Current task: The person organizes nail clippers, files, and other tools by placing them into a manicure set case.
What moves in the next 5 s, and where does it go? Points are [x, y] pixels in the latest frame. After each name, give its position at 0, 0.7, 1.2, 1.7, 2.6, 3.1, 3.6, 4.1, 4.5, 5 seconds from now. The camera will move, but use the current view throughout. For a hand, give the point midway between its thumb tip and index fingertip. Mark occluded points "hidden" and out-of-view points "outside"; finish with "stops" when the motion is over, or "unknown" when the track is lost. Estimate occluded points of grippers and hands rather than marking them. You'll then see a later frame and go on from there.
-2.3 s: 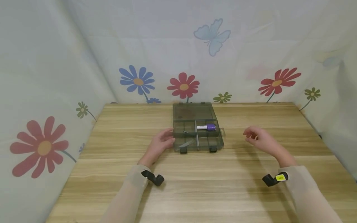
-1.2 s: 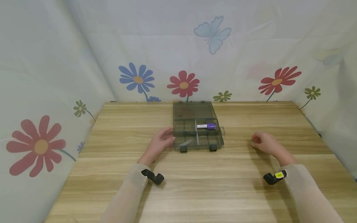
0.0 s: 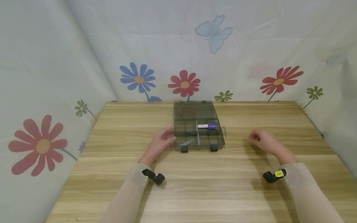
small thin metal manicure tool: [249, 140] [237, 133] [226, 132] [216, 133] [206, 135] [209, 135] hidden hidden hidden hidden
right hand: [244, 139] [233, 133] [223, 132] [213, 132] [202, 135] [205, 134] [214, 134] [226, 135] [234, 137] [246, 142]

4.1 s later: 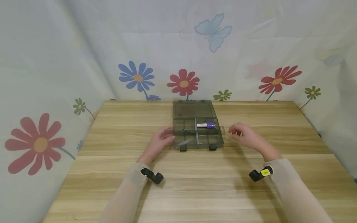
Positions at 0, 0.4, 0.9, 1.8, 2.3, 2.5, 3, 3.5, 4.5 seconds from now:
right hand: [224, 134] [232, 136] [244, 142] [266, 157] [274, 161] [277, 166] [277, 174] stops

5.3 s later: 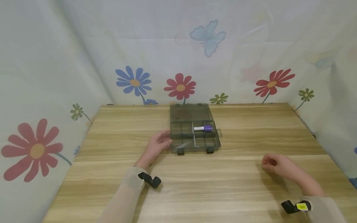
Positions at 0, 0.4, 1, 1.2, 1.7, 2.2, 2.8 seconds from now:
small thin metal manicure pick: [262, 165] [255, 161] [250, 155] [248, 153] [239, 145] [227, 141] [214, 138]
right hand: [257, 164] [251, 159] [246, 154] [243, 152] [234, 145] [224, 141] [211, 138]

